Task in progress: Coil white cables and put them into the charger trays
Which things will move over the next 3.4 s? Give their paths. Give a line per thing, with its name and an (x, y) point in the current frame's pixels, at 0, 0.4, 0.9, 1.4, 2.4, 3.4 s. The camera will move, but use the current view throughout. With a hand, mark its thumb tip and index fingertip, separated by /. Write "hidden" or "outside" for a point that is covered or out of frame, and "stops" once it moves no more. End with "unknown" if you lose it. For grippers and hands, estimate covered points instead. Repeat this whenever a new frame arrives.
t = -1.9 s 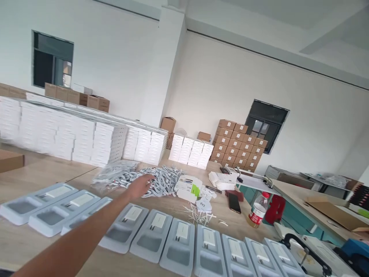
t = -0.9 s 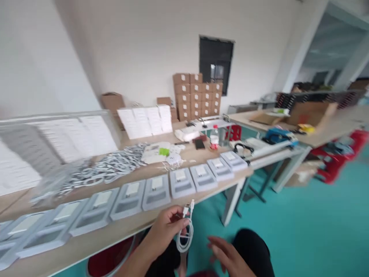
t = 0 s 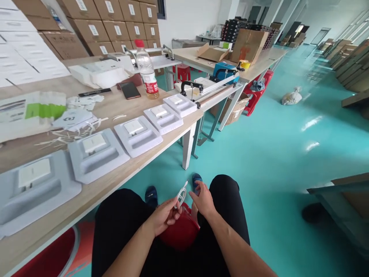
white cable: (181, 197) (169, 204) (163, 210) (176, 195) (170, 204) (171, 204)
left hand: (181, 197)/(178, 208) (167, 199)/(163, 214) (163, 201)/(163, 213) (174, 200)/(176, 199) (168, 201)/(168, 200) (171, 202)/(171, 200)
right hand: (190, 192)/(191, 186) (179, 199)/(178, 203) (167, 198)/(168, 204) (180, 199)/(174, 200) (178, 196)/(175, 197) (175, 194)/(177, 200)

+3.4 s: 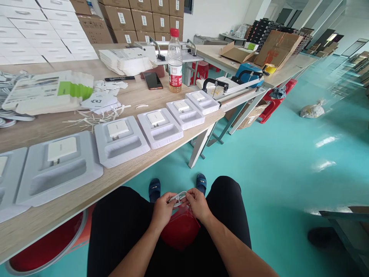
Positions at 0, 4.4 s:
white cable: (179, 199) (121, 146)

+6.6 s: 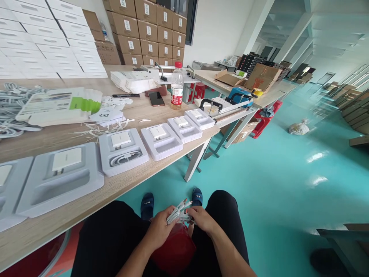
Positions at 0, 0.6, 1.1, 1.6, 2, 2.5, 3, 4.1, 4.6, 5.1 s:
white cable: (184, 215) (180, 223) (177, 216) (180, 213) (179, 211) (198, 148) (193, 142) (186, 131) stops
bunch of white cables: (176, 213) (166, 205) (170, 203) (173, 203) (162, 202) (165, 204) (166, 204) (169, 206) (168, 213) (169, 214)
white cable: hidden hidden hidden hidden hidden hidden hidden (178, 213) (182, 210) (182, 206)
left hand: (180, 216)/(179, 217) (179, 213)/(172, 215) (172, 212)/(171, 211) (174, 210)/(174, 210) (175, 205)/(170, 209) (177, 207)/(172, 213) (169, 204)/(174, 213) (178, 203)/(179, 208) (178, 206)/(177, 209) (178, 206)/(177, 213)
right hand: (185, 205)/(186, 217) (183, 220)/(179, 218) (186, 213)/(185, 215) (184, 204)/(185, 210) (182, 205)/(185, 205) (203, 147)/(201, 146) (176, 137)/(177, 139) (180, 206)/(182, 205) (185, 203)/(188, 203) (192, 200)/(196, 189)

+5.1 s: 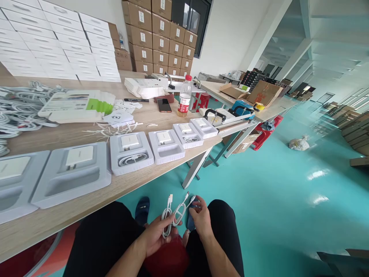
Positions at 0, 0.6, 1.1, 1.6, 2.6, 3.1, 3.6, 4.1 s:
bunch of white cables: (167, 219) (171, 216) (170, 221) (168, 216) (164, 209) (168, 210) (167, 210) (161, 209)
white cable: (180, 212) (179, 218) (179, 222) (182, 216) (176, 219) (175, 218) (177, 219) (174, 217)
left hand: (177, 212)/(176, 219) (182, 219)/(179, 222) (181, 218)/(181, 223) unknown
right hand: (191, 208)/(195, 196) (185, 212)/(184, 216) (182, 208)/(183, 212) (187, 217)/(183, 203) (180, 214)/(179, 214) (182, 217)/(179, 218) (181, 209)/(181, 214) (178, 210)/(182, 207)

